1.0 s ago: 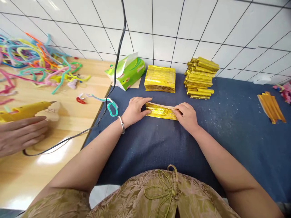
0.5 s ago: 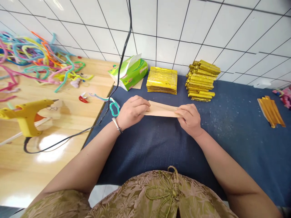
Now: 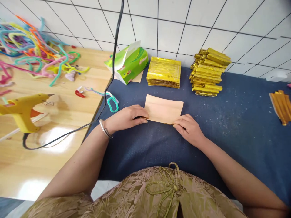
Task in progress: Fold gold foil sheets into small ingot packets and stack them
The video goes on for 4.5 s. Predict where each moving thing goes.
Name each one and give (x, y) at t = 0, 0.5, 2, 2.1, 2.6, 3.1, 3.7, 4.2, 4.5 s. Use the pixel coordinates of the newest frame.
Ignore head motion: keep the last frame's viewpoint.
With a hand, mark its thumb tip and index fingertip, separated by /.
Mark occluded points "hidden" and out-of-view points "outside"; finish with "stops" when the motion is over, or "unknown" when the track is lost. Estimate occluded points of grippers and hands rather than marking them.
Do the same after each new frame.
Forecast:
gold foil sheet with tan backing: (163, 110) (164, 110) (165, 111) (165, 110) (166, 111) (167, 118) (160, 122) (157, 117) (156, 116)
left hand: (147, 121)/(150, 119) (148, 115)/(146, 115) (152, 124)/(162, 121) (153, 125)/(164, 122) (158, 127)/(163, 123) (158, 121)/(158, 118) (153, 117)/(158, 117) (153, 119)/(158, 119) (153, 119)/(153, 121)
right hand: (175, 126)/(173, 125) (175, 122)/(174, 119) (176, 122)/(172, 119) (175, 125)/(169, 122) (188, 121)/(182, 119) (183, 121)/(178, 120) (176, 128)/(172, 127) (171, 119)/(167, 119) (167, 115)/(164, 114)

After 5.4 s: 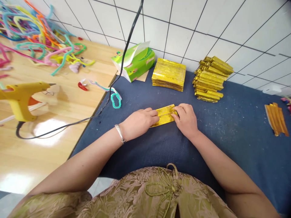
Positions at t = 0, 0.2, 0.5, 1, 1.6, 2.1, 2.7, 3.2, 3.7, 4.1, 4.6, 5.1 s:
gold foil sheet with tan backing: (161, 116) (161, 116) (157, 118) (158, 118) (167, 116) (167, 117) (169, 117) stops
left hand: (154, 122)/(154, 124) (154, 123)/(155, 124) (154, 137)/(158, 124) (157, 138)/(159, 126) (174, 135)/(172, 125) (169, 152)/(170, 136) (169, 126)/(174, 129) (170, 126)/(173, 129) (167, 129)/(176, 130) (167, 128)/(177, 130) (167, 132)/(179, 130) (170, 168)/(184, 142)
right hand: (174, 114)/(173, 109) (174, 117)/(165, 111) (173, 117)/(164, 112) (173, 112)/(165, 108) (171, 109)/(165, 103) (166, 111)/(162, 101) unknown

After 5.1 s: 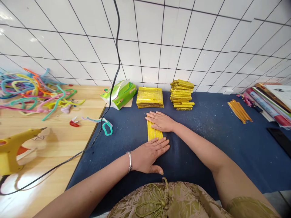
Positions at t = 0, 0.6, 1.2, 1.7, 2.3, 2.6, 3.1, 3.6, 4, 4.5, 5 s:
gold foil sheet with tan backing: (155, 130) (154, 127) (153, 125) (153, 126) (154, 128) (155, 129) (155, 128) (153, 126) (153, 125) (153, 123) (153, 123)
left hand: (164, 174)/(172, 147) (162, 157)/(168, 140) (162, 159)/(168, 139) (162, 161)/(168, 139) (162, 151)/(170, 145) (156, 139)/(158, 125) (156, 140)/(157, 125) (153, 134)/(156, 123) (152, 133)/(151, 132) (149, 139)/(151, 135) (151, 134)/(151, 135)

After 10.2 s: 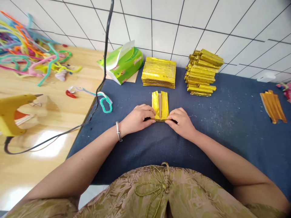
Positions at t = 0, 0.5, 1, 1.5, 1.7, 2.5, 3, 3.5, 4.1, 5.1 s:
gold foil sheet with tan backing: (160, 107) (160, 107) (159, 107) (160, 107) (160, 107) (160, 107) (160, 107) (160, 107) (160, 107) (165, 113)
left hand: (155, 120)/(155, 121) (155, 119)/(154, 121) (154, 120)/(153, 121) (154, 120)/(152, 121) (154, 120)/(153, 119) (150, 122)/(161, 123) (150, 125)/(161, 123) (143, 123)/(152, 123) (155, 127)/(160, 124) (152, 118)/(152, 117)
right hand: (167, 121)/(167, 121) (166, 121)/(169, 122) (167, 119)/(169, 122) (166, 119)/(169, 122) (167, 119)/(169, 121) (167, 119)/(171, 120) (164, 121)/(170, 117) (166, 121)/(169, 116) (165, 121)/(169, 117) (164, 129)/(160, 125)

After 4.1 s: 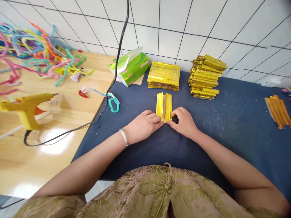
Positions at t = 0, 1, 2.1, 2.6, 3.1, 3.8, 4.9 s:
gold foil sheet with tan backing: (164, 108) (169, 114) (165, 119) (164, 119) (165, 118) (164, 116) (167, 114)
left hand: (159, 127)/(164, 124) (156, 118)/(157, 117) (163, 106)/(168, 107) (156, 111)/(167, 108) (156, 109)/(167, 103) (158, 111)/(164, 104) (156, 121)/(162, 121)
right hand: (169, 122)/(172, 118) (167, 130)/(164, 125) (171, 115)/(168, 105) (175, 118)/(172, 108) (176, 118)/(172, 110) (175, 125)/(166, 116) (176, 121)/(171, 116)

